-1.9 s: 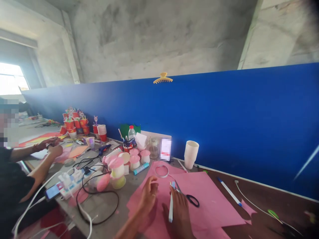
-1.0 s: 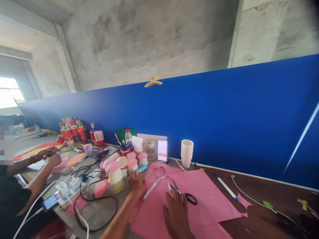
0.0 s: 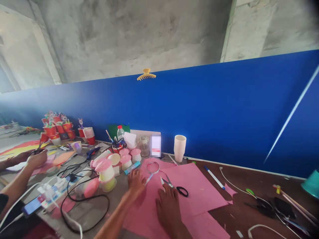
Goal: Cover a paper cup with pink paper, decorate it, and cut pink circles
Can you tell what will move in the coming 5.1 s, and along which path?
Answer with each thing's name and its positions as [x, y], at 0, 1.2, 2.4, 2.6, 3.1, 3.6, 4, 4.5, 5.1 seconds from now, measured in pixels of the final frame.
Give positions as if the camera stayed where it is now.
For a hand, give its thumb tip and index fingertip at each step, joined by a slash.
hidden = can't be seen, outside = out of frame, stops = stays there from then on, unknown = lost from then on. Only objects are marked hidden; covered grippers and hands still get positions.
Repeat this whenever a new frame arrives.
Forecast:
white marker with yellow end: [163, 183] [161, 189] [166, 189] [167, 190] [181, 178] [198, 169] [199, 166] [200, 167] [202, 169]
right hand: [160, 198]/[157, 192] [168, 194]/[167, 188] [171, 200]/[170, 195] [176, 198]/[173, 196] [190, 186]/[187, 186] [204, 175]/[204, 177] [205, 171]/[204, 172] unknown

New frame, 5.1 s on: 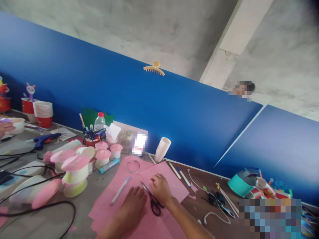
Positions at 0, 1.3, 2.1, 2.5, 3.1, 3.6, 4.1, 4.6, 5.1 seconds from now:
metal bangle ring: [134, 166] [155, 183] [156, 189] [172, 180] [169, 180] [172, 182] [154, 195] [154, 199] [148, 208]
black-handled scissors: [153, 200] [153, 200] [162, 195] [176, 187] [171, 190] [172, 190] stops
pink paper sheet: [165, 187] [165, 187] [165, 187] [161, 195] [155, 195] [151, 197] [146, 204] stops
left hand: [145, 210]/[148, 201] [142, 212]/[146, 201] [144, 204]/[147, 205] [152, 229]/[157, 226] [146, 220]/[150, 202] [142, 207]/[146, 200] [141, 211]/[143, 191] [135, 202]/[142, 194] [138, 210]/[143, 194]
right hand: [153, 181]/[149, 182] [162, 195]/[157, 191] [161, 202]/[160, 191] [173, 193]/[175, 183] [171, 195]/[172, 185] [174, 195]/[173, 184] [161, 206]/[158, 203] [151, 212]/[154, 193] [148, 223]/[148, 205]

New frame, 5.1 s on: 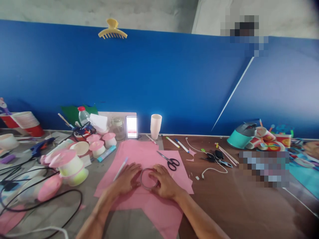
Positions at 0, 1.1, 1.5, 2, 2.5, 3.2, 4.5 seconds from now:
left hand: [140, 183]/[143, 169] [140, 188]/[144, 170] [140, 188]/[144, 169] [141, 189]/[145, 170] [141, 189]/[145, 170] [141, 188]/[145, 170] [144, 178]/[147, 168]
right hand: [149, 190]/[147, 177] [156, 192]/[150, 175] [155, 192]/[150, 177] [154, 194]/[150, 178] [155, 193]/[151, 181] [154, 194]/[151, 181] [156, 194]/[153, 182]

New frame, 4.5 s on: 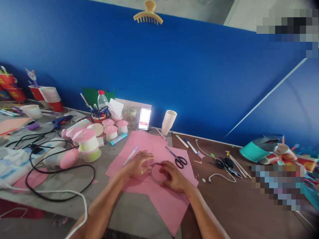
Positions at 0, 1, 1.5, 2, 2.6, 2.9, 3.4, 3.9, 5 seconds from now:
metal bangle ring: [159, 173] [160, 174] [159, 175] [151, 175] [159, 173] stops
white pen with pale blue cap: [131, 155] [131, 155] [131, 155] [129, 159] [168, 152] [170, 151] stops
white marker with yellow end: [182, 141] [182, 141] [182, 141] [182, 141] [182, 141] [182, 141] [179, 138] [191, 145] [183, 170]
left hand: [152, 169]/[156, 160] [158, 186]/[160, 174] [156, 184]/[161, 171] [157, 179]/[157, 171] [152, 179]/[158, 173] [153, 180]/[159, 172] [151, 181]/[160, 170] [152, 181]/[160, 161] [150, 178]/[156, 157]
right hand: [161, 185]/[160, 174] [162, 175]/[162, 167] [147, 155]/[140, 152] [132, 159]/[131, 156] [172, 156]/[168, 153] [175, 149]/[176, 141] [181, 141]/[180, 137] [188, 141]/[183, 138] [175, 163]/[172, 162]

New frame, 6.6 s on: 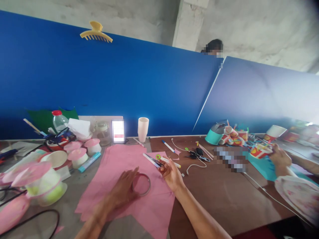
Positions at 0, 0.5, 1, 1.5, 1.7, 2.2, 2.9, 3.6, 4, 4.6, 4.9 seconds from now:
white marker with yellow end: [170, 163] [169, 162] [165, 167] [168, 164] [167, 165] [166, 164] [189, 210] [174, 196] [205, 190] [221, 175] [172, 176]
small green paper cutout: [159, 157] [157, 158] [152, 166] [156, 166] [154, 166] [155, 169] [171, 190] [190, 195] [200, 198] [206, 196] [206, 196]
right hand: [167, 158]/[165, 158] [166, 159]/[165, 157] [159, 165]/[161, 166] [164, 161]/[162, 162] [162, 163]/[161, 163] [162, 162]/[160, 164] [184, 203]/[177, 199] [178, 195]/[170, 194] [200, 192]/[199, 197] [209, 166]/[206, 171] [174, 163]/[166, 174]

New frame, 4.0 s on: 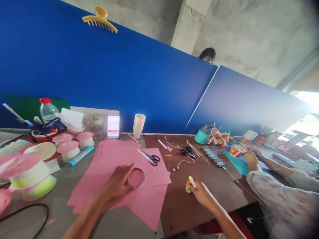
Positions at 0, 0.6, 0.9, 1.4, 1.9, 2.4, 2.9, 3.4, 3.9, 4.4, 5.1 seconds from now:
white marker with yellow end: [193, 183] [208, 169] [168, 168] [158, 168] [155, 170] [155, 171] [154, 171] [155, 175] [150, 196] [158, 188] [144, 175]
right hand: [189, 185]/[187, 189] [199, 161]/[195, 166] [170, 158]/[161, 167] [154, 161]/[153, 169] [150, 165]/[149, 171] [149, 166]/[149, 171] [149, 167]/[148, 173] [149, 172]/[148, 177] [148, 191]/[144, 196] [152, 184]/[148, 176] [138, 185]/[136, 168]

